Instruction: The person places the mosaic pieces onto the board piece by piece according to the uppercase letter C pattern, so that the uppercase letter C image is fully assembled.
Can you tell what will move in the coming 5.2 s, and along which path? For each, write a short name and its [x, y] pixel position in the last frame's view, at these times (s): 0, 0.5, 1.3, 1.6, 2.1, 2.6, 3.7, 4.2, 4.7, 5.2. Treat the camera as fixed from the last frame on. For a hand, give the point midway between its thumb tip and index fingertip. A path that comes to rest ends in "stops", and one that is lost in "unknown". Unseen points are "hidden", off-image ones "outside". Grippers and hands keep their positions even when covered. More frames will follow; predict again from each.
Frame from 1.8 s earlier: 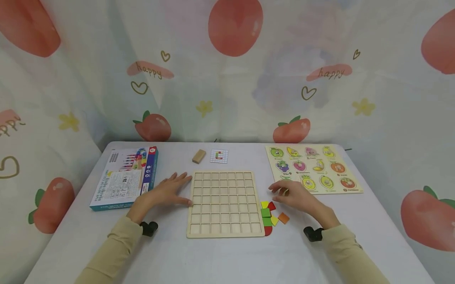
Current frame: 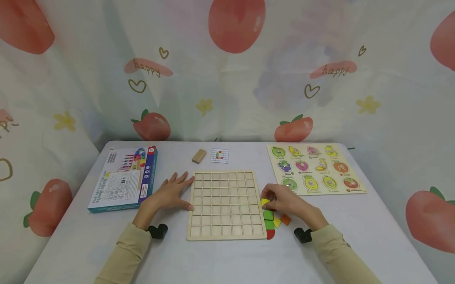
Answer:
yellow quarter-circle tile: [265, 202] [265, 197] [247, 187] [238, 182] [232, 183] stops
green square tile: [268, 215] [268, 215] [268, 215] [268, 215] [268, 215] [268, 215] [268, 215] [268, 215] [266, 208] [265, 205]
right hand: [270, 202] [269, 197] [255, 185] [246, 180] [239, 180] [239, 181] [263, 194] [275, 205] [277, 218] [276, 213]

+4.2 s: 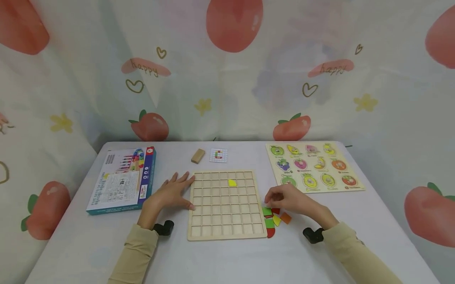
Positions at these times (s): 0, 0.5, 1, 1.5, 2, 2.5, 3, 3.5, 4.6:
red square tile: hidden [267, 214] [268, 213] [268, 213] [262, 206] [249, 194] [239, 188] [230, 183] [224, 183]
right hand: [275, 204] [277, 216] [276, 212] [276, 211] [270, 203] [257, 192] [249, 187] [239, 182] [235, 181]

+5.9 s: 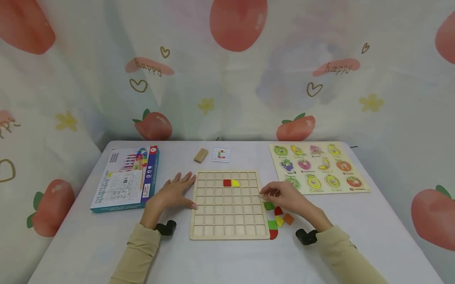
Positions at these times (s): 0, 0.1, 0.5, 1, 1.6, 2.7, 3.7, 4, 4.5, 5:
yellow quarter-circle tile: [279, 222] [279, 222] [280, 221] [279, 221] [280, 222] [246, 198] [222, 183] stops
right hand: [270, 197] [274, 200] [286, 214] [286, 220] [285, 221] [253, 195] [231, 181] stops

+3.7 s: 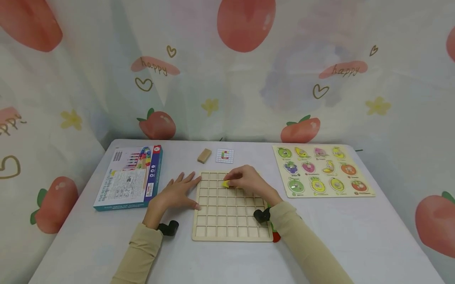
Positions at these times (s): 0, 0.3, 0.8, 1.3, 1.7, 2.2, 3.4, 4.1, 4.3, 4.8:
green square tile: [272, 207] [272, 207] [272, 207] [272, 207] [272, 207] [272, 207] [271, 203] [258, 195] [252, 193] [237, 192]
right hand: [234, 182] [231, 181] [230, 181] [233, 180] [245, 181] [260, 188] [277, 200] [266, 191] [260, 190] [248, 190]

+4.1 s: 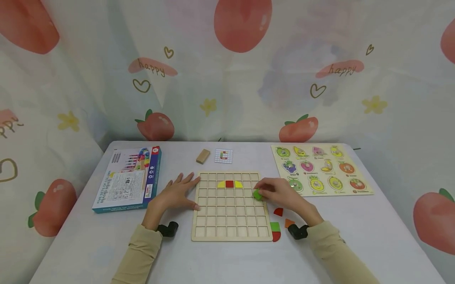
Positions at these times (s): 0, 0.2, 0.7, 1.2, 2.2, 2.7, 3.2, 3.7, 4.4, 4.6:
green square tile: [257, 195] [251, 193] [237, 191] [227, 190] [220, 191] stops
right hand: [265, 191] [259, 190] [247, 190] [236, 190] [231, 190] [241, 191] [254, 197] [271, 207] [281, 224] [281, 227]

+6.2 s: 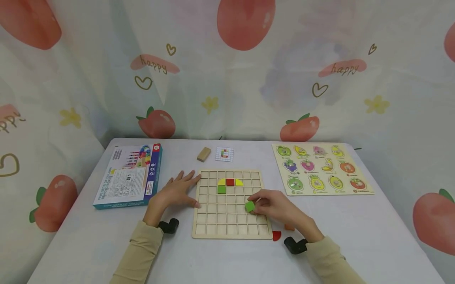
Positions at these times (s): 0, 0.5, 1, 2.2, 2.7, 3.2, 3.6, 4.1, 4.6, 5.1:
green square tile: [250, 207] [237, 202] [228, 198] [221, 199] stops
red quarter-circle tile: hidden hidden hidden hidden hidden hidden hidden [277, 210] [274, 209] [267, 205]
right hand: [259, 206] [247, 201] [236, 198] [234, 199] [241, 199] [264, 204] [278, 209] [286, 210] [282, 209] [272, 204]

